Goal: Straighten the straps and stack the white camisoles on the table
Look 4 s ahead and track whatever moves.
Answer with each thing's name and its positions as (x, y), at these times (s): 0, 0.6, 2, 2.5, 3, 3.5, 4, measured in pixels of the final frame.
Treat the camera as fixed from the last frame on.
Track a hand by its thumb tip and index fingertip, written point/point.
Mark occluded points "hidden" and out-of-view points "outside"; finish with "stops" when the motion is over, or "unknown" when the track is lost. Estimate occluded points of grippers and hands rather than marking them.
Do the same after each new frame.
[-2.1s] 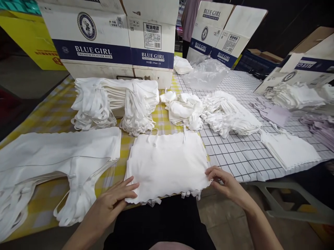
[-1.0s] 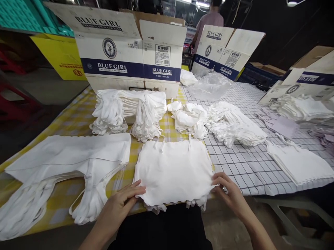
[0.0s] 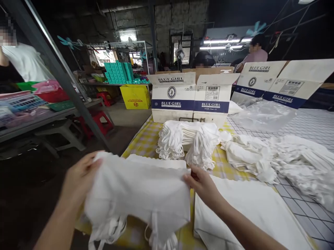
white camisole: (141, 193) (152, 179) (154, 173) stops
white camisole: (245, 205) (245, 205) (245, 205) (247, 212) (242, 209) (244, 213) (246, 213)
right hand: (186, 175)/(190, 183) (183, 166)/(185, 168) outside outside/(280, 248) outside/(285, 249) (287, 233)/(280, 235) (291, 233)/(286, 235)

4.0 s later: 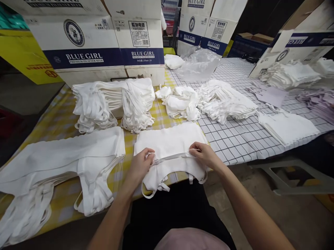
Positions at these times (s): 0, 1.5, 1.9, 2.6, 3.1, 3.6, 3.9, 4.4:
white camisole: (171, 151) (169, 153) (169, 152) (167, 152) (167, 151) (165, 152) (167, 155) (166, 146)
left hand: (154, 155)/(155, 155) (141, 148)/(135, 148) (140, 149)/(136, 149) (140, 144)/(138, 147) (139, 144)/(137, 145) (139, 145)/(138, 144) (139, 146)/(138, 147) (133, 135)/(133, 135)
right hand: (192, 151)/(192, 153) (198, 139)/(200, 139) (197, 138)/(199, 139) (196, 136)/(197, 131) (198, 134)/(197, 135) (196, 139)/(198, 141) (199, 136)/(197, 138) (206, 123)/(204, 124)

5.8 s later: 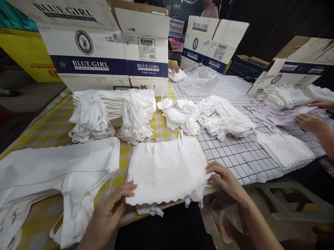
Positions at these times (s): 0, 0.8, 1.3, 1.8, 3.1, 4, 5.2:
white camisole: (167, 170) outside (59, 175) (59, 169) stops
white camisole: hidden (148, 177) (148, 177) (148, 177) (168, 174) (169, 171) (172, 185)
left hand: (128, 199)/(132, 198) outside outside (62, 182)/(61, 172) (153, 195)/(150, 192) (146, 171)/(147, 171) (124, 236)/(134, 210)
right hand: (212, 174)/(209, 174) (84, 168)/(93, 173) (108, 150)/(111, 152) (159, 158)/(156, 153) (198, 187)/(191, 179) (189, 165)/(187, 166) (221, 185)/(216, 183)

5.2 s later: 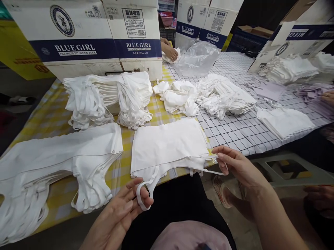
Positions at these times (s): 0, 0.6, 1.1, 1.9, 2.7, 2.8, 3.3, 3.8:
white camisole: (168, 148) (171, 147) (171, 147) (167, 148) (167, 147) (169, 142) (168, 138) (167, 150)
left hand: (132, 198)/(139, 180) (134, 194)/(140, 183) (143, 193)/(143, 181) (136, 144)/(132, 142) (131, 139)/(130, 140) (127, 134)/(126, 135) (130, 164)/(130, 161) (131, 182)/(136, 174)
right hand: (218, 153)/(214, 153) (215, 154)/(210, 151) (208, 169)/(201, 166) (195, 134)/(198, 136) (201, 130)/(202, 136) (207, 124)/(208, 131) (212, 140)/(211, 141) (208, 155)/(207, 158)

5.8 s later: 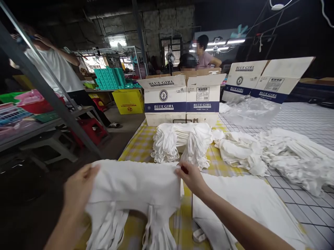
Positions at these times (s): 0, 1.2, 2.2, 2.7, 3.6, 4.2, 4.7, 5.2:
white camisole: (136, 189) (149, 179) stops
white camisole: (245, 207) (245, 207) (258, 202) (251, 200) (249, 197) (255, 203) (245, 202) (240, 201)
left hand: (105, 167)/(104, 168) (195, 208)/(192, 202) (243, 221)/(233, 218) (229, 199)/(228, 205) (227, 200)/(221, 195) (231, 229)/(218, 214) (214, 217)/(207, 210) (204, 181)/(198, 173)
right hand: (178, 171)/(179, 175) (264, 201)/(261, 204) (302, 230)/(298, 226) (279, 213)/(275, 216) (276, 210)/(274, 215) (312, 234)/(302, 234) (308, 229)/(301, 228) (271, 192)/(275, 197)

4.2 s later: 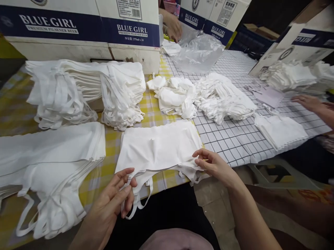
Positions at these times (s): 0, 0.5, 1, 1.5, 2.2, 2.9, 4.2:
white camisole: (159, 151) (159, 150) (157, 152) (158, 151) (157, 151) (157, 150) (159, 160)
left hand: (133, 183)/(132, 169) (126, 174)/(125, 168) (125, 141)/(121, 134) (120, 138)/(121, 138) (123, 137)/(123, 138) (122, 137)/(117, 131) (113, 199)/(125, 196)
right hand: (197, 159)/(194, 159) (199, 154)/(196, 154) (188, 134)/(190, 136) (192, 128)/(192, 134) (187, 130)/(190, 133) (186, 133)/(189, 135) (205, 163)/(200, 165)

